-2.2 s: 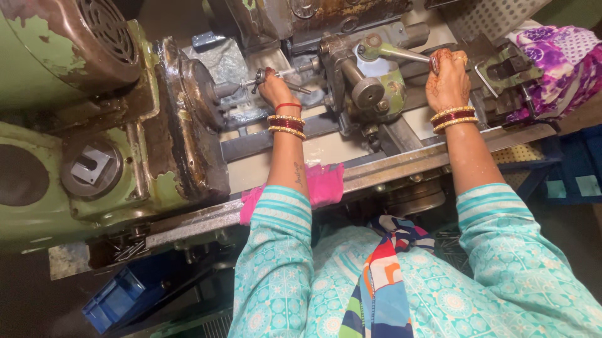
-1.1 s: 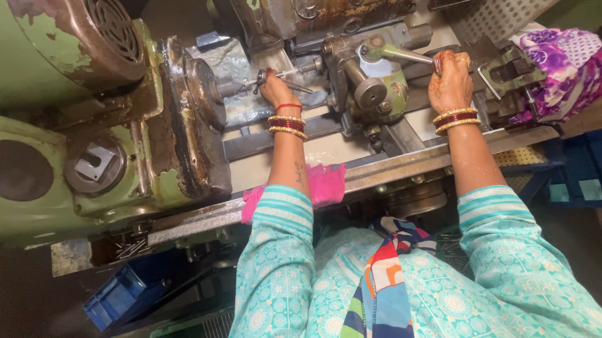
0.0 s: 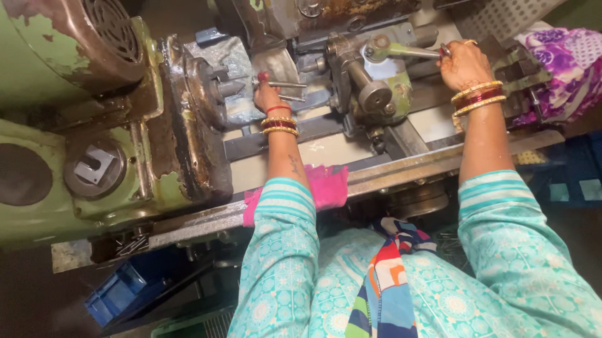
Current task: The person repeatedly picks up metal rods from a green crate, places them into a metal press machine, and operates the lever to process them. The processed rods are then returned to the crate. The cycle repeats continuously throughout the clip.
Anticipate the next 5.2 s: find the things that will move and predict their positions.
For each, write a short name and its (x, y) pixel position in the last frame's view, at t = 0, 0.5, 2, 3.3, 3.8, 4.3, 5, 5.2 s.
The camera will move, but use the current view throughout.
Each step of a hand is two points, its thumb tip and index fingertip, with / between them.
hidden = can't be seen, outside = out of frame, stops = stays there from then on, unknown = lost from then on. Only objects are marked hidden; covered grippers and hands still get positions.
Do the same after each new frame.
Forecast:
metal lever with black knob: (414, 52) (421, 54) (460, 50) stops
steel rod: (284, 84) (289, 95) hidden outside outside outside outside outside
steel rod: (286, 97) (284, 77) (297, 74) hidden hidden hidden hidden hidden
round metal clamp ring: hidden hidden (204, 199) outside (173, 328) (213, 287) (206, 294) (206, 292)
left hand: (261, 73)/(266, 77) (253, 74)/(262, 74) (218, 202)/(188, 206) (186, 321)/(171, 324) (197, 324)/(195, 319) (263, 306)/(262, 303) outside outside
right hand: (447, 57)/(446, 58) (451, 66)/(451, 67) (455, 171)/(453, 159) (186, 318)/(188, 321) (199, 281)/(196, 284) (244, 252)/(247, 249) (238, 256)/(242, 254) (237, 257)/(241, 255)

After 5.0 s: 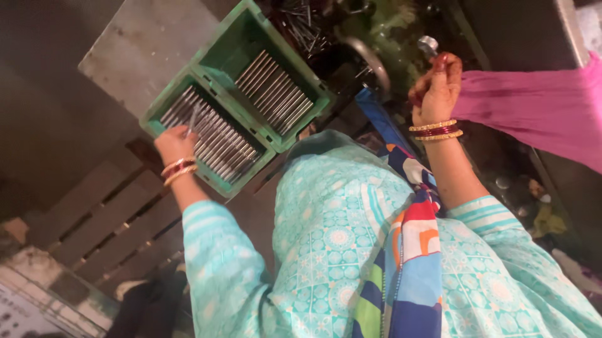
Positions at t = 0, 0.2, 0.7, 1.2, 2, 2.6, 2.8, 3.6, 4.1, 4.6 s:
steel rod: (193, 120) (196, 114) (347, 99) (358, 101) (405, 77) hidden hidden (411, 115) (390, 113) (436, 129)
round metal clamp ring: (428, 45) (419, 45) (362, 52) (375, 58) (445, 85) (490, 145) (495, 154) (399, 121) (380, 117) (423, 134)
small hex key: hidden hidden hidden (386, 69) hidden hidden hidden (526, 163) (543, 182) outside
left hand: (193, 133)/(186, 126) (178, 94)/(187, 102) (366, 73)/(360, 40) (373, 74)/(374, 51) (459, 89)/(444, 83) (502, 146)/(491, 139) (513, 152)/(497, 145) (420, 117)/(402, 117) (399, 117)/(375, 116) (444, 131)/(427, 130)
right hand: (444, 59)/(439, 63) (431, 58)/(429, 62) (375, 69)/(367, 77) (399, 69)/(400, 66) (439, 96)/(417, 93) (464, 125)/(450, 152) (485, 124)/(466, 130) (523, 162)/(504, 164) (539, 180)/(526, 182) outside

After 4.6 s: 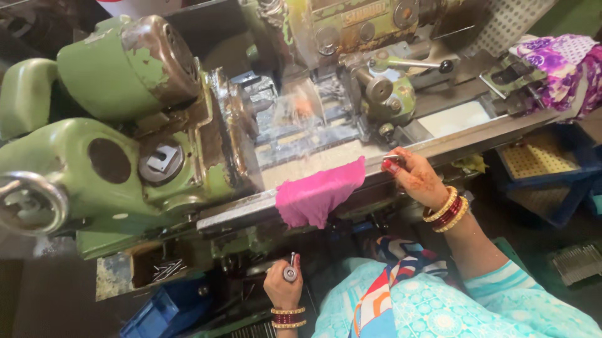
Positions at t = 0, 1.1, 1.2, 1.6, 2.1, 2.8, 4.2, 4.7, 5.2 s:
metal lever with black knob: (416, 64) (416, 64) (416, 64) (416, 64) (416, 64) (416, 64) (400, 65) stops
steel rod: (293, 263) (326, 219) (324, 219) (322, 220) (324, 220) hidden (310, 105) stops
round metal clamp ring: (290, 274) (322, 234) (321, 234) (319, 233) (321, 233) hidden (285, 98) stops
small hex key: (392, 158) (438, 128) (437, 128) (429, 124) (423, 126) (440, 31) hidden hidden hidden
left hand: (297, 256)/(289, 270) (330, 213)/(318, 229) (328, 213)/(317, 229) (327, 213)/(315, 229) (327, 214)/(316, 230) (286, 79)/(284, 87) (292, 93)/(294, 95) stops
right hand: (388, 167)/(387, 166) (430, 133)/(429, 137) (429, 133)/(427, 136) (422, 131)/(421, 133) (416, 132)/(417, 134) (434, 35)/(435, 35) (429, 77)/(425, 68) stops

